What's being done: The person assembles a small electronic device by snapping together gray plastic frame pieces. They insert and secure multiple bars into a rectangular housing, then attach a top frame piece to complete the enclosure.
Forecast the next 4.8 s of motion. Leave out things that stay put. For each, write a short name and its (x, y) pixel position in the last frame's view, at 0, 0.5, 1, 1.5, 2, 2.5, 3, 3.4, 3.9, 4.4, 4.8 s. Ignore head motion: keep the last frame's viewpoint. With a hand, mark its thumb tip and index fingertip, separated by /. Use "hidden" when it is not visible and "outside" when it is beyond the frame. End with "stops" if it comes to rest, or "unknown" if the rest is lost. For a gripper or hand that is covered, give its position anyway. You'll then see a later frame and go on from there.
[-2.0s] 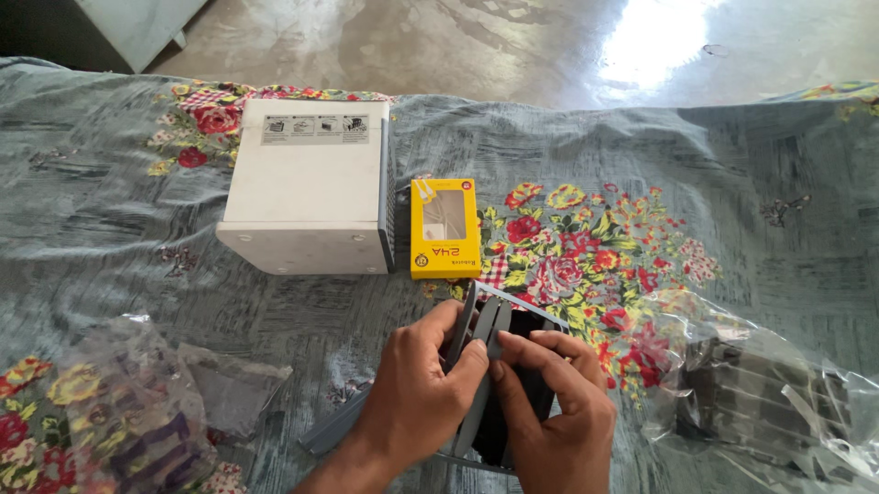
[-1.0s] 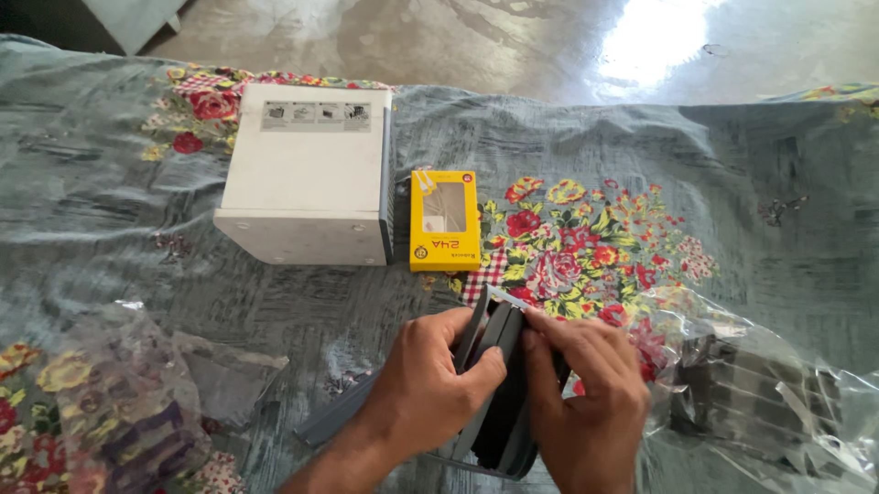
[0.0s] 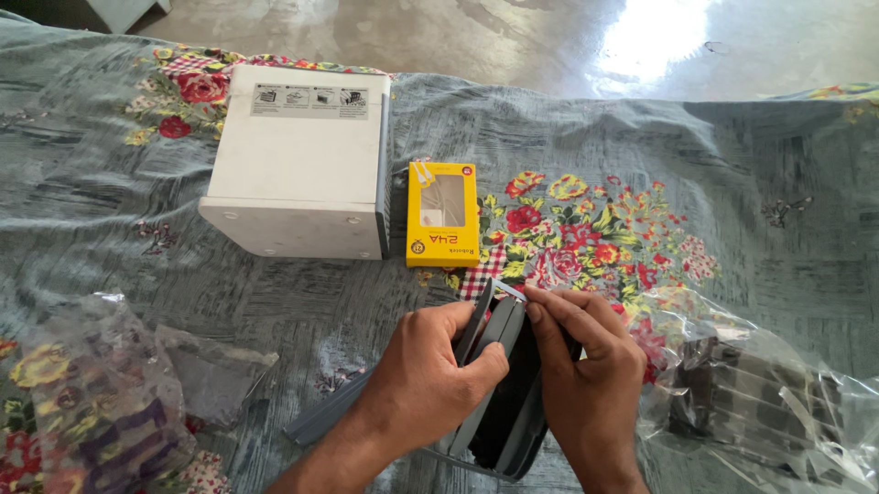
gray plastic frame with louver slats: (500, 384) (501, 384) (502, 383) (501, 385) (499, 385) (495, 387) (491, 387) (492, 390) (491, 390) (493, 380) (490, 356)
left hand: (499, 346)/(472, 365) (500, 348)/(479, 361) (501, 351)/(474, 363) (511, 346)/(498, 350) (509, 342)/(494, 356) (506, 346)/(496, 351) (505, 343)/(495, 351) (502, 346)/(487, 365) (502, 347)/(494, 359) (500, 341)/(486, 350) (448, 303)/(448, 270)
right hand: (534, 309)/(535, 288) (534, 308)/(535, 288) (534, 312)/(535, 287) (530, 313)/(534, 289) (535, 312)/(537, 291) (532, 313)/(535, 291) (528, 318)/(532, 292) (525, 320)/(531, 295) (526, 324)/(531, 297) (536, 317)/(546, 286) (555, 311)/(556, 289)

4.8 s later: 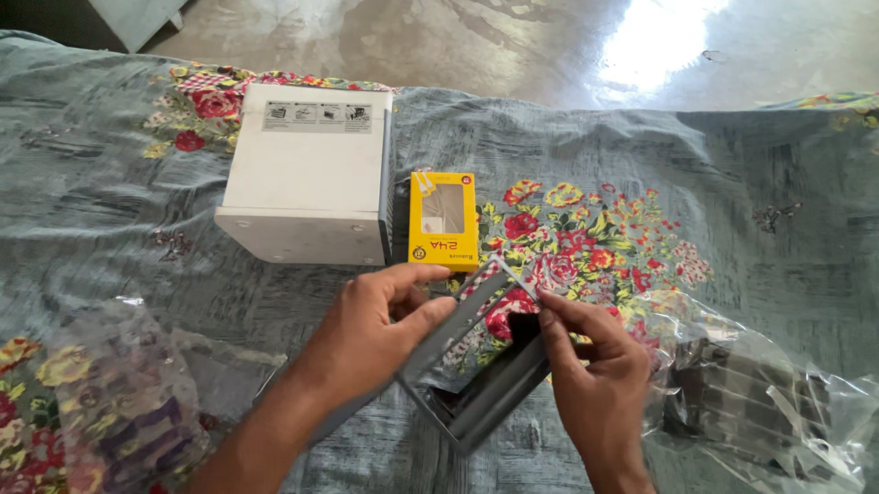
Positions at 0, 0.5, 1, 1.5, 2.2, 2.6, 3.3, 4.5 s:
gray plastic frame with louver slats: (483, 357) (491, 355) (502, 360) (499, 364) (503, 364) (503, 363) (505, 371) (464, 413)
left hand: (442, 306)/(443, 275) (437, 308)/(459, 297) (439, 321)/(464, 295) (427, 315)/(469, 306) (420, 322)/(461, 308) (429, 320)/(464, 307) (437, 323)/(465, 312) (423, 317)/(459, 298)
right hand: (546, 313)/(546, 292) (558, 357)/(575, 310) (552, 360)/(552, 312) (542, 367)/(545, 308) (545, 368)/(546, 309) (543, 367)/(544, 312) (551, 342)/(525, 332) (518, 384)/(524, 369)

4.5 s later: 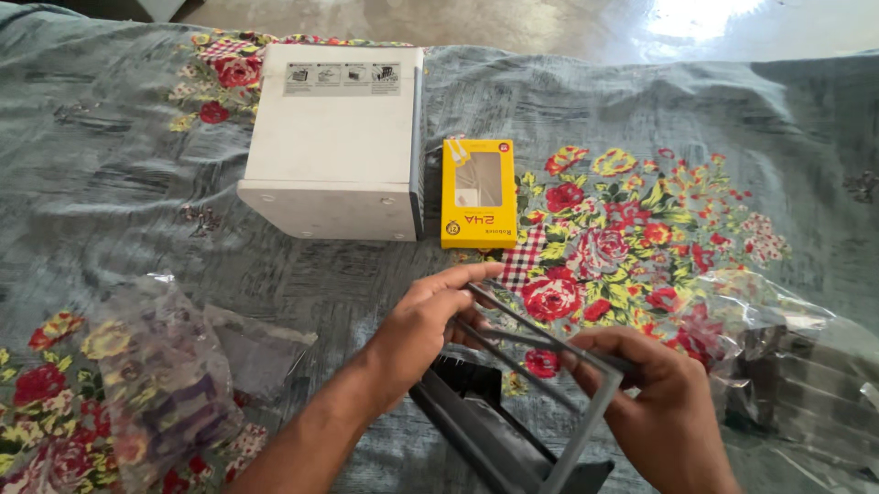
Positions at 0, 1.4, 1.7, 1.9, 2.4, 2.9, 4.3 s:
gray plastic frame with louver slats: (511, 395) (518, 387) (520, 383) (526, 384) (524, 384) (523, 386) (529, 389)
left hand: (467, 294)/(506, 272) (472, 289)/(503, 272) (481, 290)/(489, 278) (502, 317)/(509, 313) (474, 301)/(493, 274) (473, 297)/(497, 277) (478, 297)/(502, 279)
right hand: (570, 366)/(577, 351) (547, 374)/(556, 348) (548, 364)/(554, 339) (553, 358)/(556, 335) (558, 364)/(566, 339) (550, 395)/(557, 357) (570, 360)/(573, 343)

